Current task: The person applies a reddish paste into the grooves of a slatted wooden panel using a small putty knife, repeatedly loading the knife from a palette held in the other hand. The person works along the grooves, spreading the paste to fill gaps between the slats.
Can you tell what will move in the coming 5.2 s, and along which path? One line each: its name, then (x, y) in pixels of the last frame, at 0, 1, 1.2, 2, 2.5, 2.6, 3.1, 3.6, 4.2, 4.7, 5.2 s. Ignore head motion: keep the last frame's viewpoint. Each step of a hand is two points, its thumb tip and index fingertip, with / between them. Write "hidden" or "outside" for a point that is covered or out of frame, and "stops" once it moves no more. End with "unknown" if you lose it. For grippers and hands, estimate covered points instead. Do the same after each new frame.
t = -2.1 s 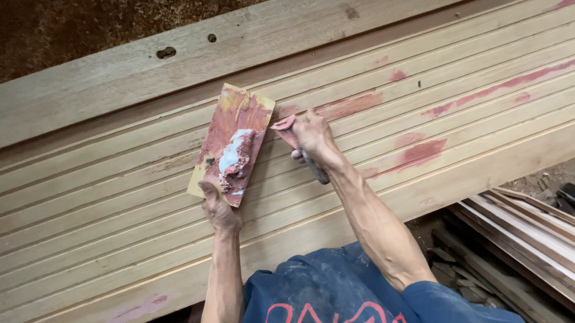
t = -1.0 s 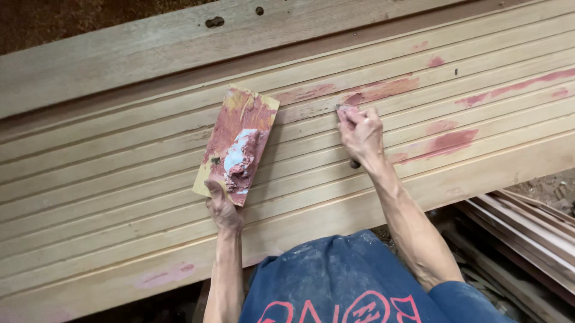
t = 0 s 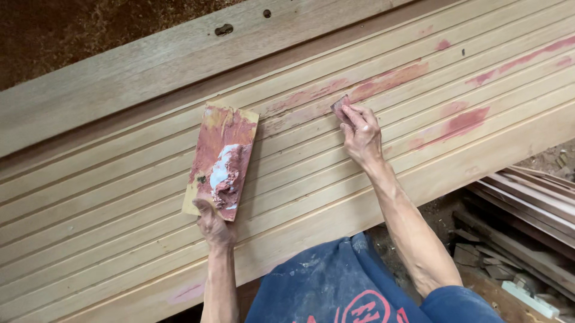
rectangular palette board with paste: (221, 161) (224, 155) (226, 161) (231, 157) (230, 157) (229, 158) (231, 156) (210, 165) stops
small putty knife: (347, 121) (332, 130) (330, 137) (311, 137) (336, 129) (336, 132) (310, 141) (310, 139) (323, 137) (321, 131) (379, 135)
left hand: (194, 201)/(208, 182) (201, 201)/(210, 186) (202, 199)/(214, 189) (206, 199)/(216, 186) (205, 200)/(214, 186) (205, 200)/(217, 187) (205, 202)/(219, 187) (190, 211)/(208, 199) (192, 212)/(203, 198) (196, 212)/(210, 199) (195, 206)/(202, 186)
right hand: (342, 125)/(343, 107) (321, 125)/(323, 118) (314, 129)/(317, 121) (310, 123)/(306, 129) (336, 138)/(330, 120) (333, 140)/(330, 125) (304, 119)/(308, 125) (305, 145)/(299, 131) (321, 143)/(315, 130) (321, 116)/(318, 117) (369, 132)/(374, 121)

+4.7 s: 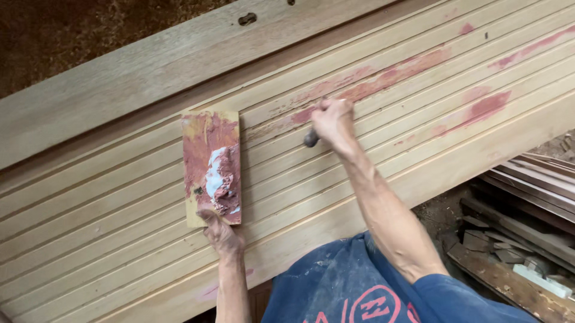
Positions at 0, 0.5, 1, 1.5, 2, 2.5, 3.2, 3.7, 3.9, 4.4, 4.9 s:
small putty knife: (317, 124) (377, 124) (387, 113) (387, 124) (330, 143) (361, 139) (351, 136) (393, 90) (399, 94) (387, 101) (321, 133)
left hand: (198, 214)/(212, 201) (196, 209)/(202, 189) (193, 207)/(200, 186) (194, 205)/(202, 181) (194, 202)/(201, 181) (197, 199)/(204, 183) (202, 201)/(213, 186) stops
right hand: (316, 108)/(313, 110) (366, 121)/(371, 110) (384, 118)/(385, 102) (386, 94)/(400, 84) (328, 119)/(348, 104) (357, 115)/(350, 114) (345, 124)/(340, 118) (389, 96)/(390, 77) (396, 90)/(398, 81) (387, 71)/(404, 61) (322, 116)/(337, 89)

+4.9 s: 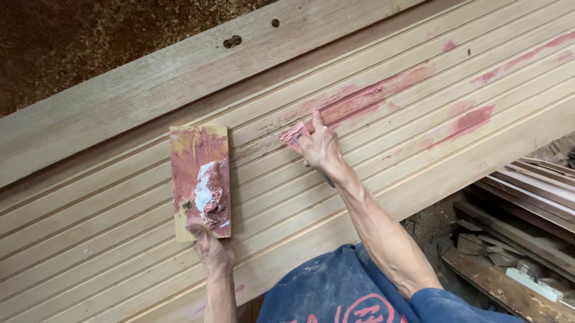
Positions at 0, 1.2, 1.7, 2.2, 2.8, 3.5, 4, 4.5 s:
rectangular palette board with paste: (200, 182) (202, 185) (204, 181) (211, 182) (209, 183) (216, 182) (214, 174) (193, 171)
small putty knife: (307, 153) (402, 98) (310, 147) (380, 75) (331, 128) (317, 112) (298, 155) (313, 148)
left hand: (187, 229)/(198, 209) (190, 231)/(197, 207) (193, 227)/(206, 207) (201, 229)/(214, 213) (199, 231)/(210, 216) (205, 229)/(224, 222) (205, 217)/(220, 207) (180, 215)/(192, 202)
right hand: (307, 136)/(321, 109) (397, 90)/(396, 88) (307, 140)/(304, 141) (377, 64)/(373, 69) (328, 131)/(323, 111) (313, 101)/(306, 106) (286, 148)/(281, 129) (306, 152)/(304, 140)

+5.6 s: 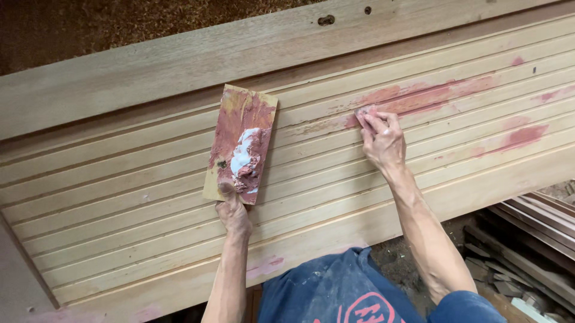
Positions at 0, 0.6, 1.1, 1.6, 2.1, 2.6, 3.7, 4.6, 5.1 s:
rectangular palette board with paste: (241, 144) (241, 144) (241, 141) (238, 142) (240, 141) (240, 142) (247, 141) (263, 145) (234, 158)
small putty knife: (370, 127) (369, 139) (303, 164) (352, 154) (353, 130) (323, 150) (318, 161) (340, 139) (336, 152)
left hand: (225, 186)/(228, 177) (225, 187)/(229, 176) (221, 183)/(234, 175) (217, 183)/(230, 171) (218, 184)/(231, 170) (219, 183)/(232, 169) (231, 181)/(243, 176) (243, 185)/(252, 175) (216, 201)/(220, 173)
right hand: (362, 129)/(364, 115) (370, 116)/(386, 98) (294, 142)/(315, 115) (346, 137)/(353, 120) (350, 119)/(349, 119) (319, 151)/(315, 131) (311, 155)/(305, 143) (342, 131)/(339, 134) (332, 141)/(329, 134)

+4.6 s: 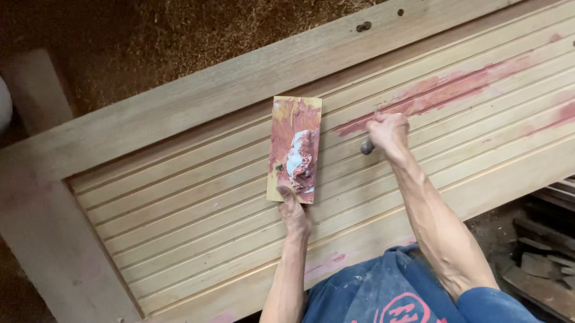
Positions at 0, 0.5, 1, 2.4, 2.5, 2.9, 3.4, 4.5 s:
rectangular palette board with paste: (295, 149) (270, 163) (284, 179) (290, 152) (288, 150) (284, 154) (286, 157) (290, 157)
small putty knife: (371, 134) (368, 147) (409, 116) (326, 160) (332, 159) (411, 119) (425, 114) (411, 113)
left hand: (281, 189)/(287, 179) (258, 205)/(257, 180) (277, 217)/(276, 199) (266, 179)/(280, 191) (263, 181)/(276, 187) (258, 186)/(269, 202) (261, 190)/(267, 191) (264, 190)/(274, 197)
right hand: (372, 126)/(369, 129) (362, 137)/(359, 130) (407, 98)/(407, 98) (329, 170)/(315, 159) (336, 174)/(320, 161) (407, 125)/(406, 110) (419, 100)/(420, 95) (413, 101)/(415, 96)

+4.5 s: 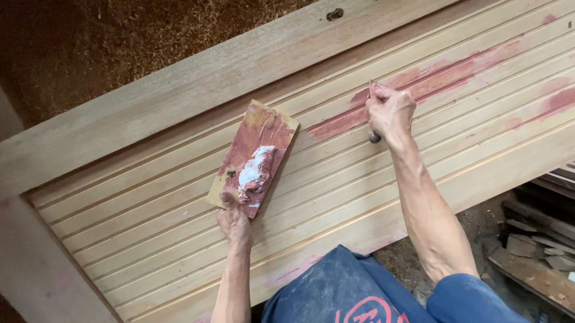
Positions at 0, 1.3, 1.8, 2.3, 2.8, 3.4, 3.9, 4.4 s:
small putty knife: (373, 111) (384, 116) (400, 103) (375, 103) (384, 104) (436, 75) (341, 107) (391, 124)
left hand: (226, 194)/(240, 199) (226, 192)/(239, 196) (219, 195)/(235, 200) (224, 194)/(238, 201) (218, 192)/(231, 209) (220, 192)/(236, 203) (229, 185)/(239, 185) (224, 181)/(241, 194)
right hand: (373, 100)/(376, 95) (381, 117)/(377, 105) (398, 114)/(395, 100) (378, 96)/(375, 96) (379, 106)/(375, 91) (440, 72)/(431, 72) (336, 94)/(332, 100) (386, 124)/(388, 112)

